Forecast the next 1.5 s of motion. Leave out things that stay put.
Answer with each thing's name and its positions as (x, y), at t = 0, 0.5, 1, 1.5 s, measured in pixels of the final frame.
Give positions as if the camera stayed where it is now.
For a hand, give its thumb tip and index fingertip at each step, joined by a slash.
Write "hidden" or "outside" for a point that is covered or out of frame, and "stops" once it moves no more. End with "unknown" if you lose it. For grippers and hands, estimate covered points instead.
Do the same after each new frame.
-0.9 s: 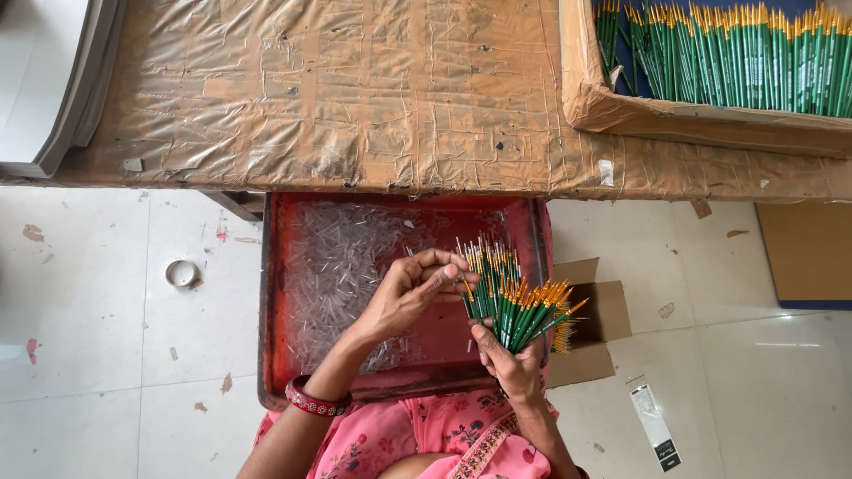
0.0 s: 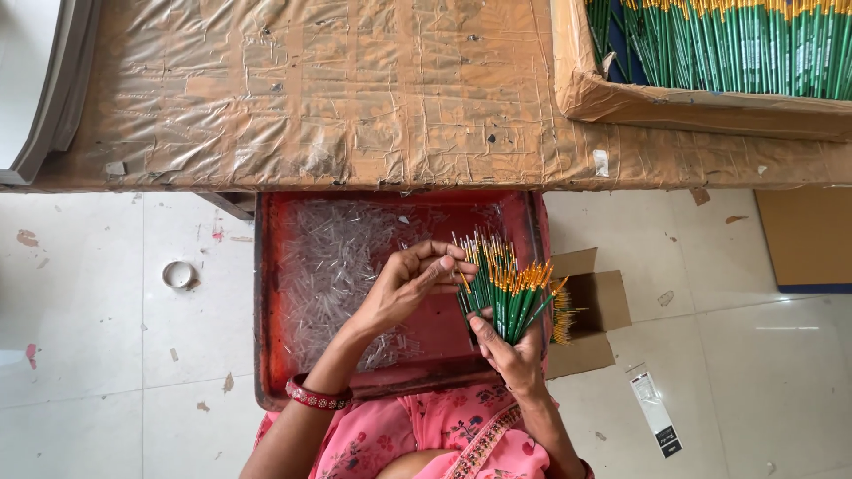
bunch of green paintbrushes with orange tips: (506, 295) (491, 287) (512, 295) (524, 294)
left hand: (444, 260)/(462, 258) (452, 271)/(454, 258) (456, 260)/(470, 255) (467, 254)/(476, 253)

